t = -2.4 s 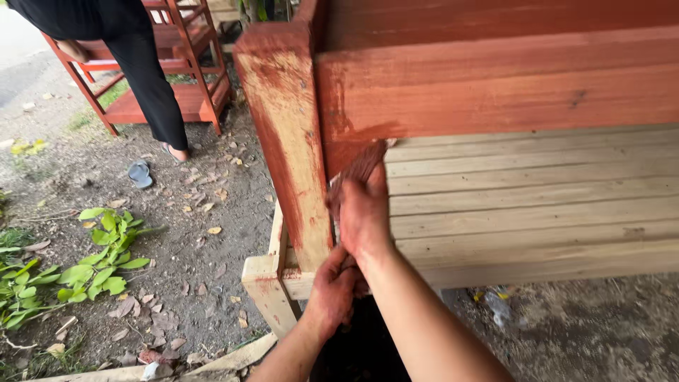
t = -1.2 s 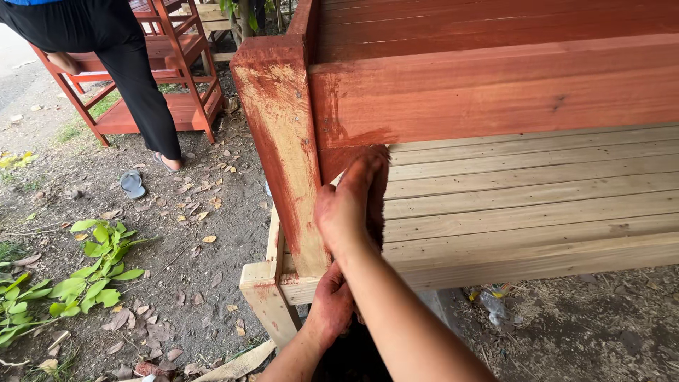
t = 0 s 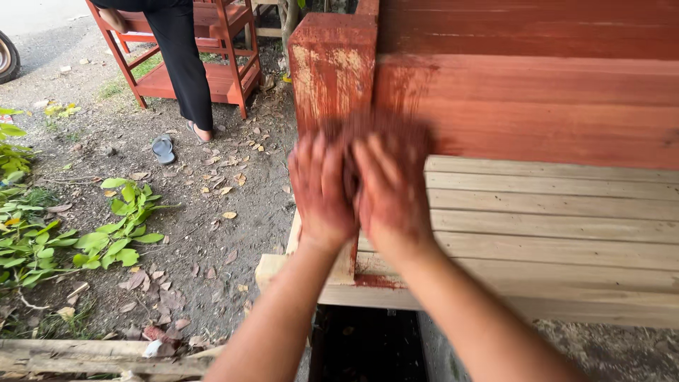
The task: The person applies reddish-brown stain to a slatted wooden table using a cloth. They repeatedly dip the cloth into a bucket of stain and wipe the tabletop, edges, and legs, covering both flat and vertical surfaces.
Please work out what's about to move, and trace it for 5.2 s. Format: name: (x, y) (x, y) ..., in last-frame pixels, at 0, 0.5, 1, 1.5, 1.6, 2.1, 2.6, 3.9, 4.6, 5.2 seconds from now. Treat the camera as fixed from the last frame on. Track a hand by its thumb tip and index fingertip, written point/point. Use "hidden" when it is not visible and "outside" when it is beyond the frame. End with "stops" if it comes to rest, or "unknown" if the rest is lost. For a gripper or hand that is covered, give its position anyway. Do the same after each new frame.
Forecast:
stain-soaked reddish-brown cloth: (380, 138) (358, 249) (378, 36) (356, 200) (357, 158) (356, 193) (357, 60) (348, 186) (351, 163) (348, 155)
left hand: (358, 171)/(337, 136) (355, 269)/(346, 240) (352, 99)/(338, 50) (350, 232)/(338, 200) (340, 190)/(334, 151) (347, 225)/(333, 192) (328, 127)/(318, 86) (343, 217)/(323, 179) (340, 199)/(328, 157) (330, 186)/(318, 143)
right hand: (361, 181)/(363, 147) (341, 282)/(355, 254) (315, 104)/(359, 29) (326, 244)/(343, 203) (323, 206)/(346, 158) (317, 238)/(335, 193) (305, 132)/(333, 68) (313, 227)/(327, 178) (312, 215)/(335, 163) (304, 210)/(322, 147)

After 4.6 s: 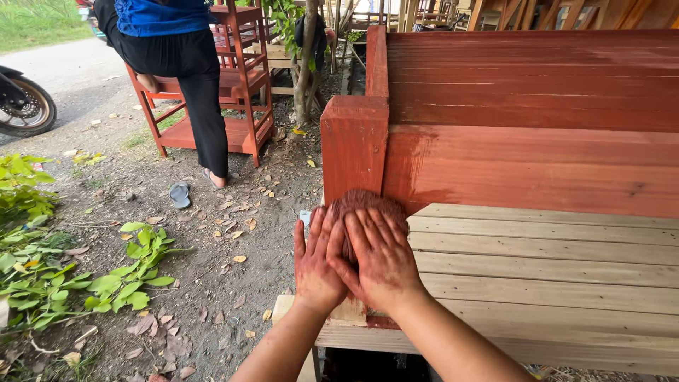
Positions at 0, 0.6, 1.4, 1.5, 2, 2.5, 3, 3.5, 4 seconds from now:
stain-soaked reddish-brown cloth: (363, 212) (361, 205) (365, 294) (365, 311) (369, 342) (376, 347) (367, 344) stops
left hand: (353, 245)/(343, 207) (344, 233)/(334, 195) (367, 318)/(346, 290) (366, 334)/(348, 304) (346, 378)/(343, 353) outside/(365, 374) (358, 375)/(354, 362) (351, 368)/(348, 354) (358, 374)/(352, 350)
right hand: (328, 259)/(349, 212) (322, 254)/(338, 199) (343, 331)/(352, 300) (347, 348)/(352, 315) (351, 368)/(348, 328) (372, 366)/(358, 333) (368, 367)/(353, 329) (371, 366)/(356, 330) (367, 361)/(355, 328)

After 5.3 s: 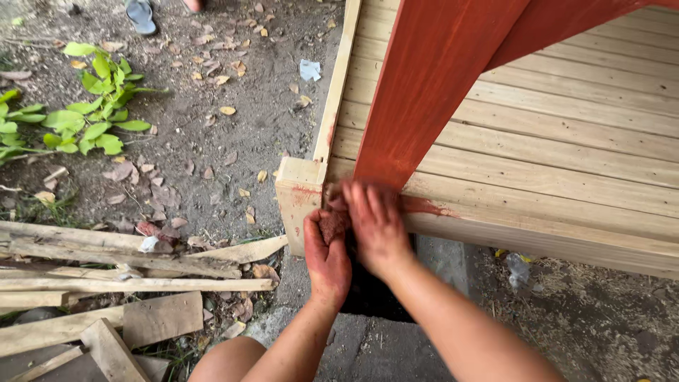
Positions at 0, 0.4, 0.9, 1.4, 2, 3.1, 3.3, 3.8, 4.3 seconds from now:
stain-soaked reddish-brown cloth: (345, 212) (344, 212) (349, 215) (359, 207) outside outside outside (461, 53) (508, 136)
left hand: (337, 234)/(332, 216) (333, 233)/(328, 218) (336, 236)/(330, 220) (347, 221)/(339, 198) outside outside outside (453, 125)/(470, 51) (512, 186)/(517, 141)
right hand: (359, 215)/(347, 182) (365, 225)/(359, 188) (364, 237)/(364, 199) (384, 226)/(375, 193) outside outside outside outside outside

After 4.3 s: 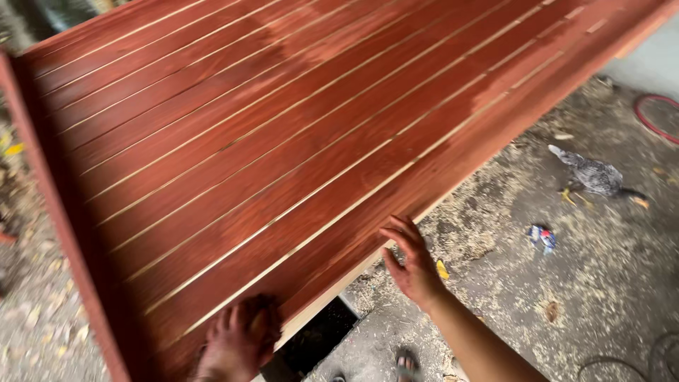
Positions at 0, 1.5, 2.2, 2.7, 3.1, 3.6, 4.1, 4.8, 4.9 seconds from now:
stain-soaked reddish-brown cloth: (255, 324) (537, 102) (333, 257) (304, 257) (427, 162) (513, 102) (574, 58) (617, 26) (627, 14)
left hand: (269, 353)/(262, 313) (550, 114)/(547, 75) (337, 290)/(343, 248) (317, 262)/(316, 253) (443, 174)/(451, 165) (535, 103)/(544, 96) (599, 55)/(599, 50) (641, 20)/(638, 18) (652, 14)/(649, 8)
right hand: (381, 251)/(380, 231) (543, 190)/(545, 178) (414, 204)/(413, 197) (441, 202)/(439, 193) (514, 161)/(516, 150) (563, 111)/(567, 97) (635, 88)/(637, 78) outside outside

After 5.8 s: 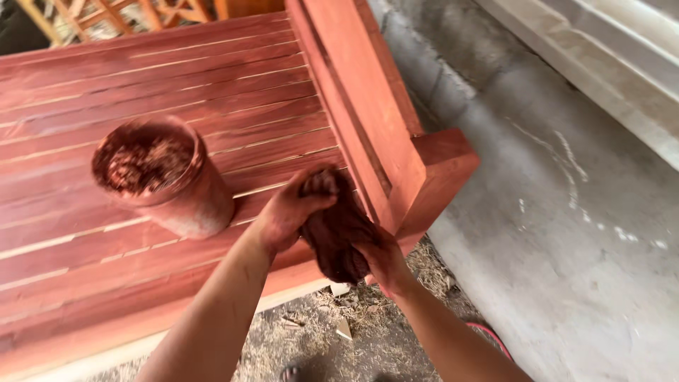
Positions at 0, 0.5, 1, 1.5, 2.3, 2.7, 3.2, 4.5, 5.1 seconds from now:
stain-soaked reddish-brown cloth: (337, 231) (340, 331) (349, 274) (369, 254) (375, 243) (376, 259) (369, 263) (365, 271) (365, 272)
left hand: (332, 200)/(334, 167) (333, 327)/(338, 300) (344, 274)/(336, 262) (374, 260)/(366, 251) (380, 255)/(374, 241) (380, 255)/(378, 240) (375, 264)/(376, 256) (371, 271)/(364, 258) (367, 271)/(363, 255)
right hand: (354, 241)/(348, 227) (345, 302)/(339, 296) (384, 275)/(418, 241) (391, 245)/(406, 223) (393, 232)/(412, 212) (400, 232)/(418, 205) (401, 234)/(417, 206) (389, 241)/(405, 206) (391, 229)/(401, 210)

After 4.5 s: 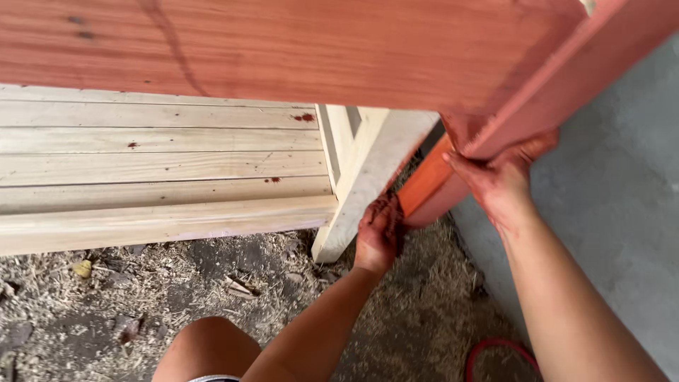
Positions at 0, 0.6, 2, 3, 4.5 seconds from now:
stain-soaked reddish-brown cloth: (390, 218) (404, 206) (387, 230) (422, 178) (381, 220)
left hand: (399, 220)/(394, 195) (406, 207)/(409, 173) (384, 216)/(394, 201) (415, 190)/(429, 149) (385, 203)/(395, 198)
right hand: (460, 157)/(499, 105) (465, 141)/(477, 126) (445, 143)/(464, 121) (417, 151)/(460, 127) (403, 164)/(453, 128)

